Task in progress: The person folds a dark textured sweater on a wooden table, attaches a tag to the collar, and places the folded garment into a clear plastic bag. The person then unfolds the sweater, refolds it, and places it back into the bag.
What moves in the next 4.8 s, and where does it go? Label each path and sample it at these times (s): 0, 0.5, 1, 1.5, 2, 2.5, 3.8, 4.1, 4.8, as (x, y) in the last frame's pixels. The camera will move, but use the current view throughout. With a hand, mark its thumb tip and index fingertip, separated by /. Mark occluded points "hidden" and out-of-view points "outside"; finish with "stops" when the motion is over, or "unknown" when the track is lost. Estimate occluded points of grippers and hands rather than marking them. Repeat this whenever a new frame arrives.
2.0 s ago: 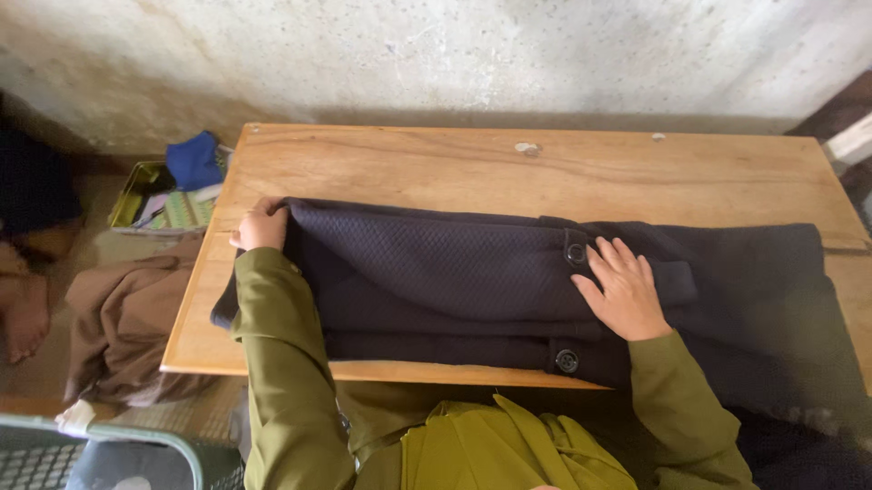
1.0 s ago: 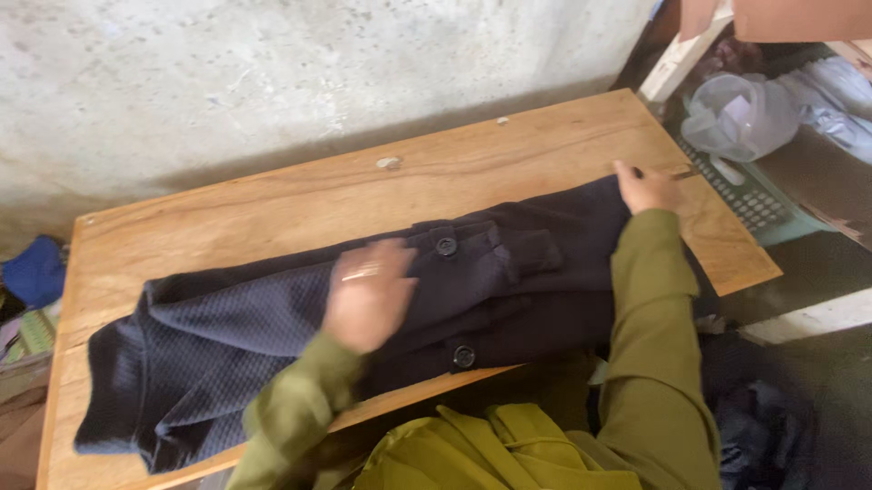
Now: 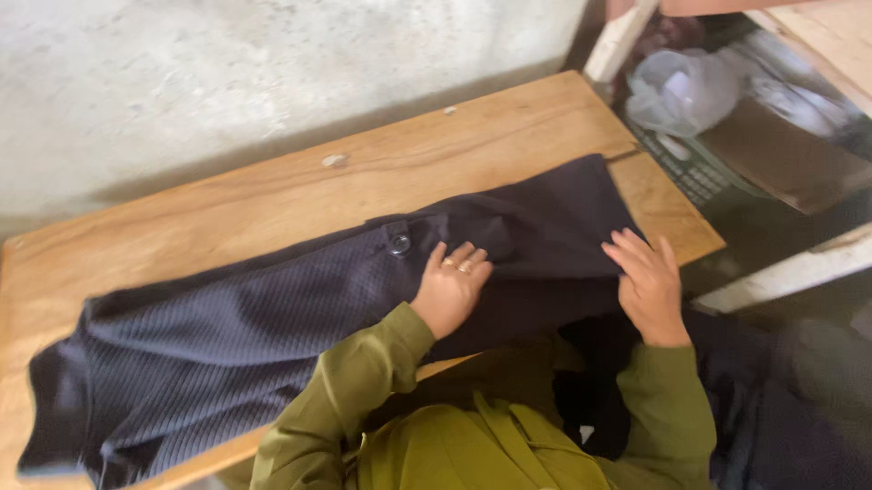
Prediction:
dark navy textured sweater: (365, 302) (370, 299) (378, 303) (396, 296) (319, 329) (287, 332) (301, 328) (291, 331) (220, 320)
left hand: (475, 282)/(483, 265) (469, 324)/(478, 296) (124, 485)/(66, 479) (353, 369)/(335, 331) (356, 291)/(375, 287) (336, 301)/(329, 282) (351, 304)/(313, 283) (342, 295)/(301, 266) (302, 302)/(299, 274)
right hand: (626, 271)/(602, 248) (562, 229)/(569, 203) (564, 213)/(573, 189) (606, 215)/(641, 199) (344, 347)/(349, 331) (407, 255)/(409, 223) (576, 178)/(587, 171) (496, 257)/(499, 227) (306, 303)/(277, 233)

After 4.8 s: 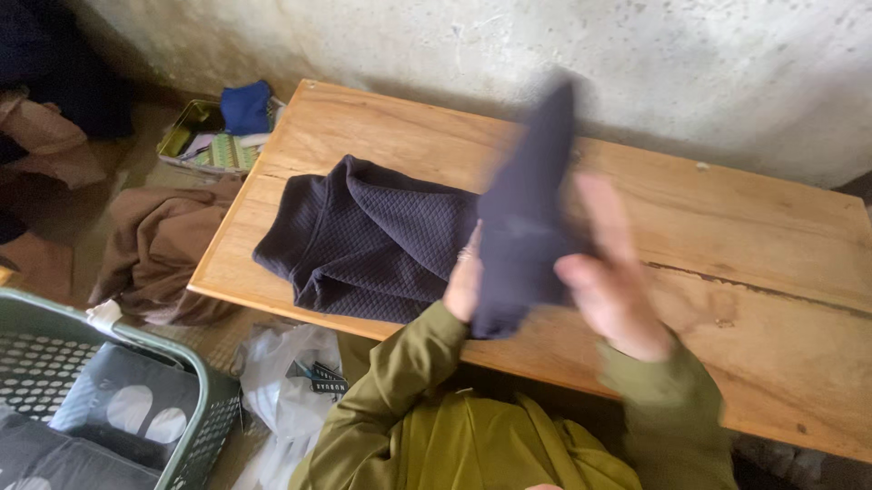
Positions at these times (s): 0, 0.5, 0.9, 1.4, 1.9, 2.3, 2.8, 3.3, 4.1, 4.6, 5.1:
dark navy textured sweater: (456, 238) (396, 246) (524, 241) (582, 305) (579, 291) (596, 301) (586, 291) (572, 299) (576, 293) (579, 287) (584, 298)
left hand: (502, 262)/(508, 238) (457, 306)/(476, 301) (426, 254)/(452, 255) (509, 224)/(522, 220) (526, 198)/(524, 192) (588, 258)/(578, 212) (576, 238)/(565, 205) (529, 244)/(538, 223) (565, 184)/(561, 176) (551, 168)/(543, 155) (566, 286)/(544, 290)
right hand: (568, 271)/(583, 202) (465, 248)/(459, 242) (573, 251)/(564, 226) (579, 390)/(563, 353) (687, 248)/(686, 257) (667, 242)/(693, 216) (591, 274)/(599, 256) (616, 214)/(626, 197) (669, 218)/(676, 205) (684, 214)/(684, 198) (647, 299)/(641, 279)

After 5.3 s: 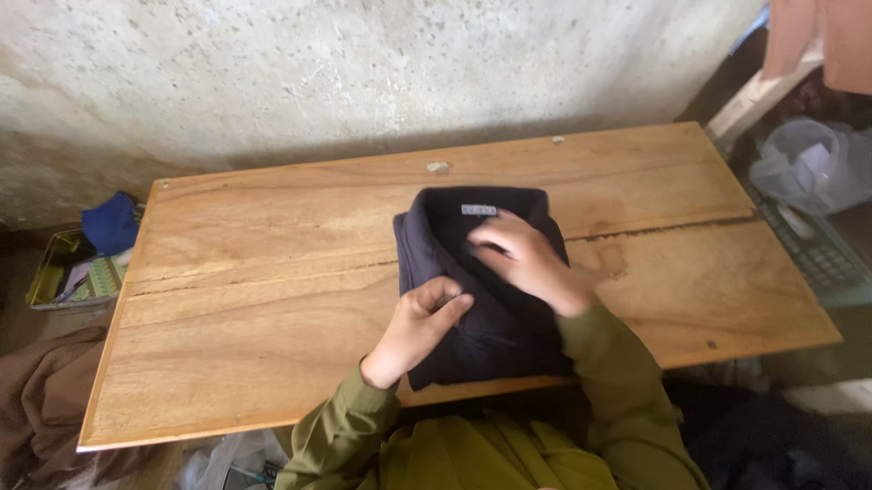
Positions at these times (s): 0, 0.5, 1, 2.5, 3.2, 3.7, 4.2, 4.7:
black clothing tag: hidden hidden hidden hidden hidden hidden outside (237, 480)
left hand: (471, 303)/(466, 307) (528, 309)/(518, 284) (497, 252)/(470, 218) (251, 440)/(215, 449) (242, 445)/(219, 453) (243, 449)/(224, 457) (208, 472)/(197, 476) outside/(203, 484)
right hand: (477, 257)/(475, 248) (527, 240)/(531, 236) (511, 224)/(522, 194) (568, 221)/(563, 216) stops

